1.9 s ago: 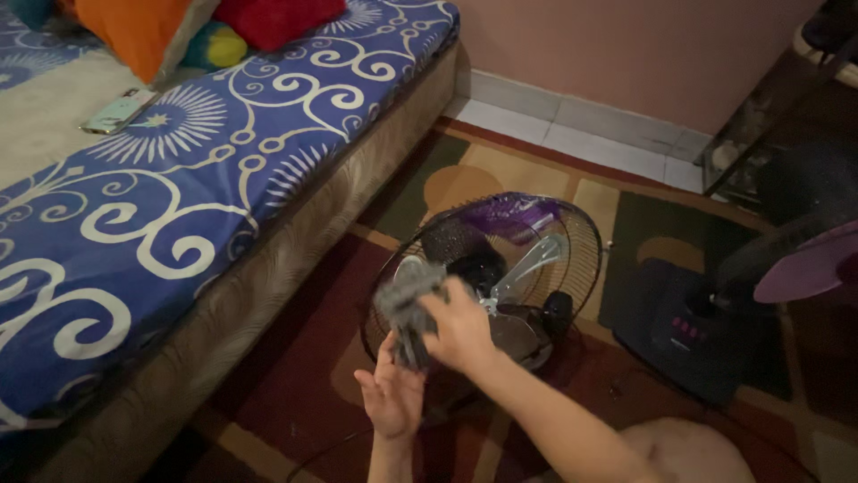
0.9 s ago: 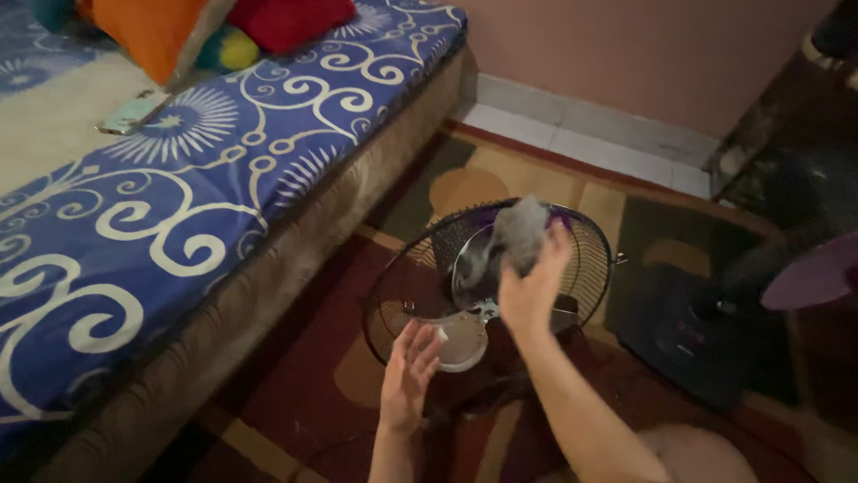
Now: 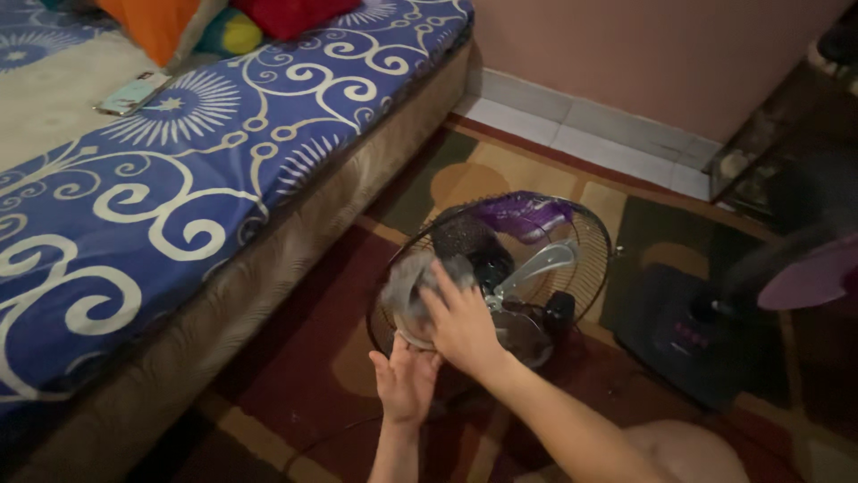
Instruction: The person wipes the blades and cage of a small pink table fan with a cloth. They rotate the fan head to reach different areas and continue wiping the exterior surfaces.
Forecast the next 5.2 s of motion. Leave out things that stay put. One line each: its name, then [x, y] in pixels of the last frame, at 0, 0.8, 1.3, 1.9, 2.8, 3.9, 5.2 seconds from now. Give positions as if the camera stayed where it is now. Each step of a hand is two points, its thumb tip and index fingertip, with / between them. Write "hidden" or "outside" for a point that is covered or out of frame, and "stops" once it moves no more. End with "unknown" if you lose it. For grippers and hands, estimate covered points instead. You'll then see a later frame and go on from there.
grey cloth: [421, 288] [423, 330] [480, 379] [448, 284] [503, 288] [407, 355] hidden
small fan with silver blades and purple-trimmed cage: [488, 293] [488, 302] [479, 304] [496, 307] [481, 300] [525, 302] [511, 311]
left hand: [369, 350]/[418, 310] [365, 354]/[404, 325] [394, 325]/[417, 316] [393, 305]/[428, 289] [397, 319]/[416, 316] [472, 250]/[450, 232] [440, 256]/[425, 250]
right hand: [424, 325]/[427, 287] [437, 374]/[425, 341] [501, 395]/[487, 372] [462, 312]/[442, 287] [492, 314]/[501, 286] [415, 362]/[403, 342] [423, 368]/[403, 348]

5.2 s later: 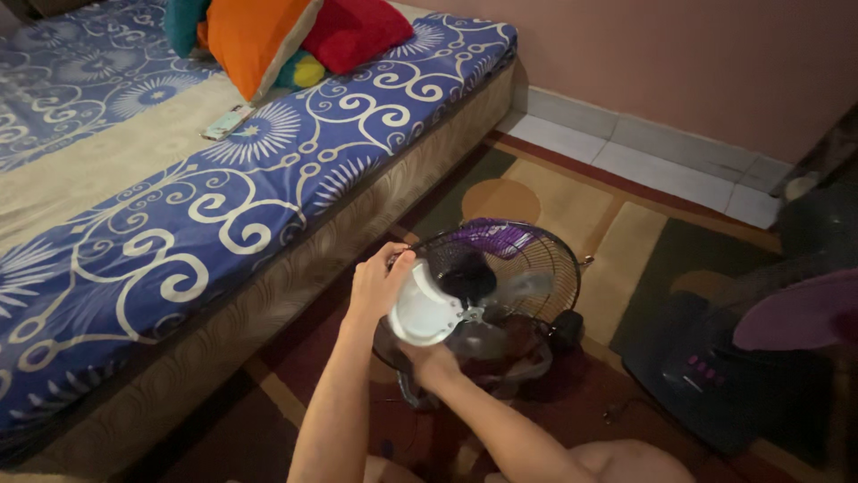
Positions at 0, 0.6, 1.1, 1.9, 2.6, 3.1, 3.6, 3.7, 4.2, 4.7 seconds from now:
grey cloth: hidden [526, 297] [404, 313] [549, 246] [534, 242] [566, 249] [515, 278] [522, 261] [525, 323] [501, 339]
left hand: [410, 254]/[405, 250] [412, 253]/[407, 251] [409, 253]/[406, 251] [406, 250]/[402, 250] [405, 247]/[398, 247] [406, 251]/[402, 255] [406, 249]/[402, 251] [406, 249]/[402, 251] [411, 249]/[404, 243] [367, 337]/[369, 324]
right hand: [416, 356]/[400, 337] [549, 280]/[555, 272] [392, 324]/[391, 292] [549, 265]/[562, 252] [550, 255]/[550, 224] [568, 256]/[581, 233] [529, 285]/[537, 260] [529, 277]/[536, 251] [517, 343]/[515, 324] [484, 363]/[479, 335]

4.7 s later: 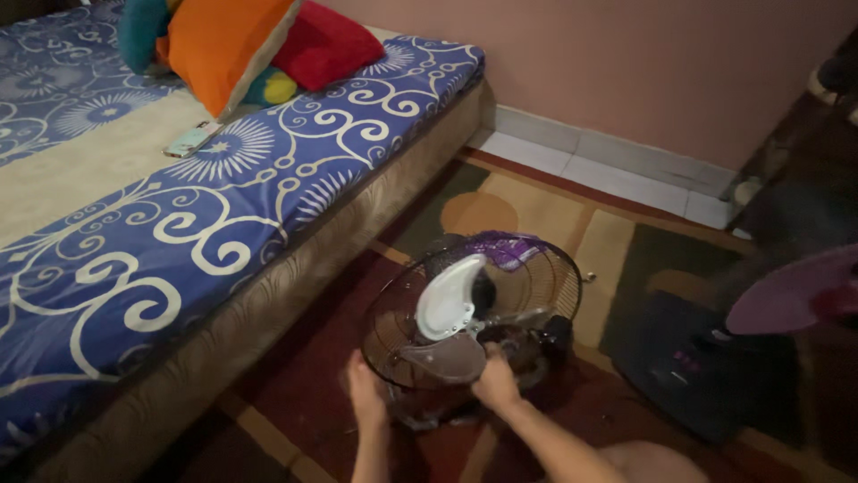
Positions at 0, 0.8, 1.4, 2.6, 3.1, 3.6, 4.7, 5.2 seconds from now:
grey cloth: [493, 353] [376, 300] [402, 389] [394, 363] [523, 338] [507, 263] [419, 371] [425, 402]
left hand: [362, 362]/[361, 348] [368, 361]/[393, 350] [367, 367]/[399, 358] [363, 363]/[395, 342] [363, 362]/[396, 343] [361, 359]/[395, 342] [362, 361]/[396, 341] [376, 367]/[382, 371]
right hand: [479, 379]/[471, 351] [389, 319]/[392, 293] [423, 389]/[405, 370] [407, 361]/[399, 339] [533, 349]/[541, 328] [501, 273]/[519, 255] [431, 362]/[416, 344] [457, 392]/[437, 375]

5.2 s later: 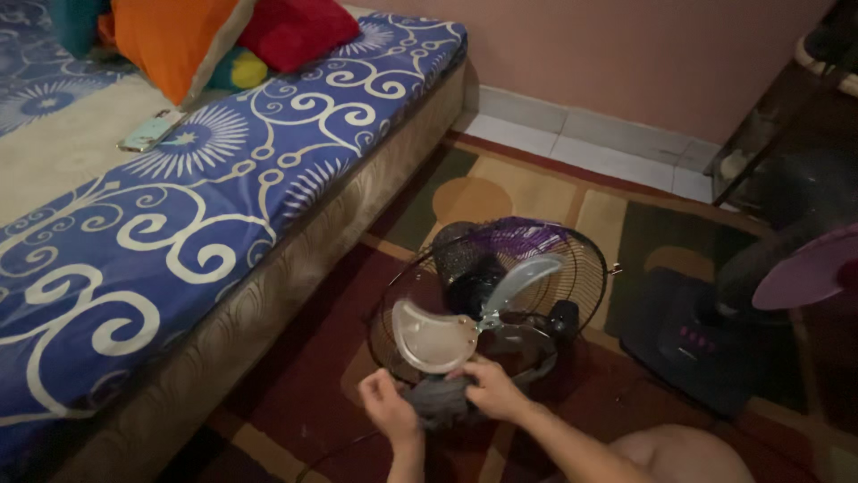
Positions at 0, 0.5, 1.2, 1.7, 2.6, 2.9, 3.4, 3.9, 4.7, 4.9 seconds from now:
grey cloth: [440, 400] [456, 335] [436, 326] [444, 363] [413, 326] [425, 329] [477, 389] [410, 331] [556, 271] [485, 324]
left hand: [381, 368]/[387, 371] [401, 366]/[428, 338] [381, 363]/[421, 334] [389, 358]/[418, 342] [380, 359]/[403, 333] [380, 354]/[403, 337] [388, 357]/[390, 349] [381, 357]/[407, 336] [412, 355]/[416, 342] [414, 356]/[415, 341]
right hand: [472, 387]/[449, 371] [452, 339]/[464, 281] [427, 357]/[408, 319] [451, 401]/[424, 380] [424, 364]/[396, 337] [425, 373]/[410, 347] [500, 393]/[465, 375] [414, 366]/[394, 352] [531, 302]/[563, 284] [492, 336]/[500, 307]

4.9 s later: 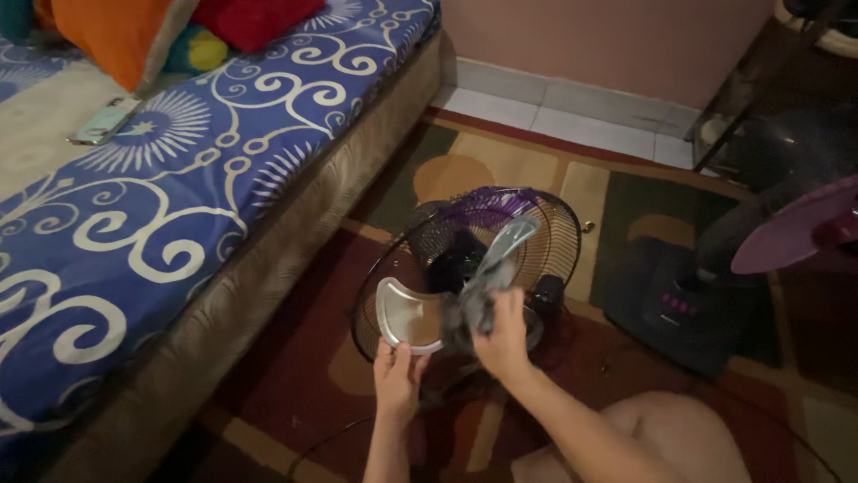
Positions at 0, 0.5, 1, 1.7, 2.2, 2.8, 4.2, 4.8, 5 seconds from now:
grey cloth: [472, 309] [506, 369] [565, 318] [554, 326] [547, 332] [537, 337] [455, 403] [485, 396] [507, 405]
small fan with silver blades and purple-trimmed cage: [463, 288] [478, 299] [475, 301] [472, 314] [470, 312] [473, 309] [478, 306] [482, 313] [472, 308]
left hand: [401, 344]/[402, 329] [409, 357]/[398, 351] [364, 371]/[327, 366] [339, 380]/[368, 352] [341, 375]/[364, 348] [346, 370]/[376, 344] [358, 364]/[388, 341] [357, 361]/[392, 338] [361, 360]/[368, 339]
right hand: [480, 320]/[486, 291] [511, 359]/[512, 344] [568, 306]/[575, 297] [504, 324]/[502, 309] [539, 295]/[539, 282] [527, 350]/[525, 331] [483, 423]/[462, 417] [495, 388]/[494, 370] [501, 379]/[495, 388]

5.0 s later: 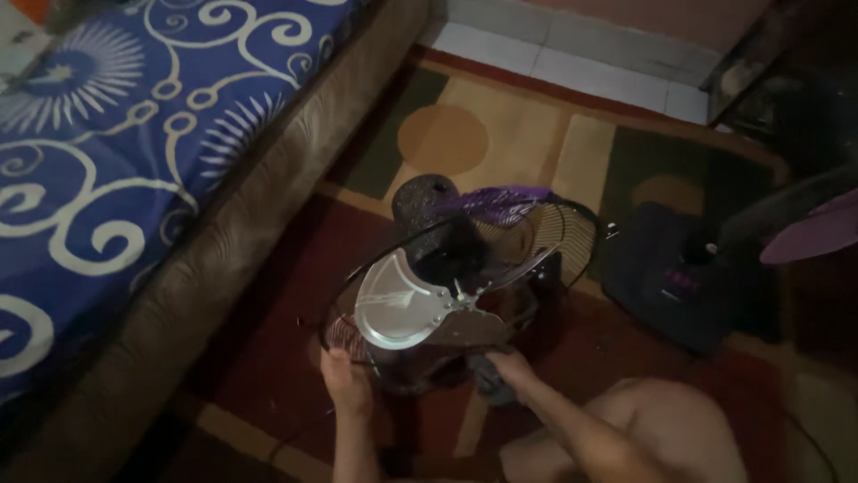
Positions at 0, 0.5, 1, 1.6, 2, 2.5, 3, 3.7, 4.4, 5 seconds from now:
grey cloth: [491, 378] [472, 380] [411, 336] [458, 346] [558, 291] outside [782, 351] hidden hidden hidden
small fan with silver blades and purple-trimmed cage: [459, 288] [449, 289] [327, 244] [356, 263] [359, 250] [396, 271] stops
table fan with pink blades and black base: [778, 235] [778, 235] [778, 235] [778, 235] [778, 235] [778, 235] [778, 235] [822, 245] [797, 266] [691, 249]
left hand: [332, 346]/[341, 320] [334, 335]/[344, 326] [211, 294]/[230, 284] [255, 303]/[233, 311] [317, 331]/[268, 321] [543, 345]/[527, 312] [693, 309]/[660, 274] [740, 238]/[756, 198] [747, 241]/[768, 197] [570, 243]/[564, 218]
right hand: [486, 353]/[479, 360] [471, 346]/[485, 342] [414, 312]/[420, 299] [453, 321]/[447, 321] [583, 264]/[568, 263] outside [829, 334]/[790, 322] [692, 264]/[716, 244] [652, 277]/[664, 258] [627, 275]/[638, 260]

